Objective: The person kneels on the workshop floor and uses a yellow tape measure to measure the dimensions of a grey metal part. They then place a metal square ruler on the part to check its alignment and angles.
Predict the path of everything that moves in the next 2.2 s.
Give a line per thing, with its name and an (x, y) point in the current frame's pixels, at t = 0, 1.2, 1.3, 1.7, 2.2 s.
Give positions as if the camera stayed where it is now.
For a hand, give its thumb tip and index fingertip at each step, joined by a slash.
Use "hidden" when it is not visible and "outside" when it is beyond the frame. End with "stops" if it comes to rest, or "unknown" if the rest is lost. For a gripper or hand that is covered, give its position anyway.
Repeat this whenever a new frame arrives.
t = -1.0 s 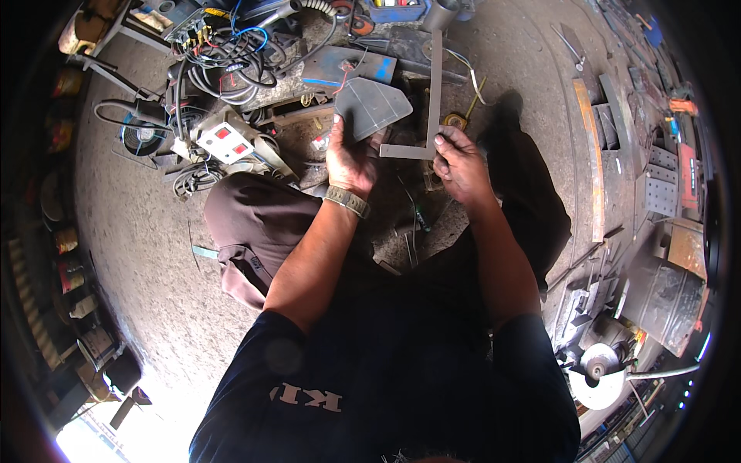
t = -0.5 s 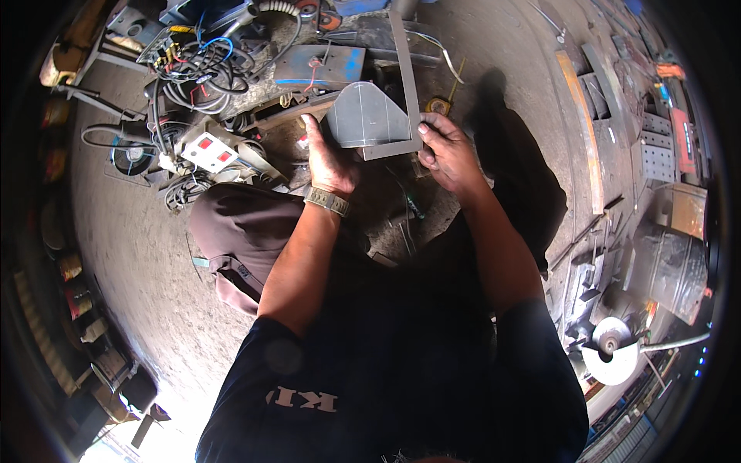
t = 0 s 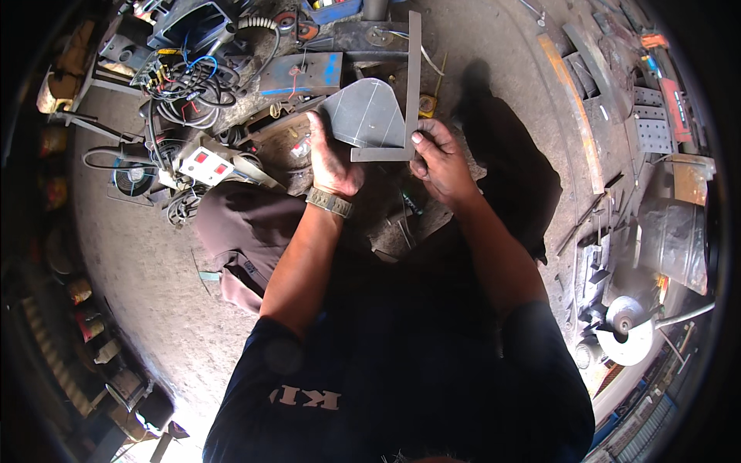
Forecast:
grey metal plate: (364, 115) (376, 138) (378, 137) (379, 142) (371, 134)
metal square ruler: (412, 109) (377, 117) (378, 116) (374, 121) (362, 116)
left hand: (305, 110)/(346, 98) (370, 126)/(376, 118) (371, 124)/(378, 116) (371, 122)/(380, 118) (353, 115)/(366, 110)

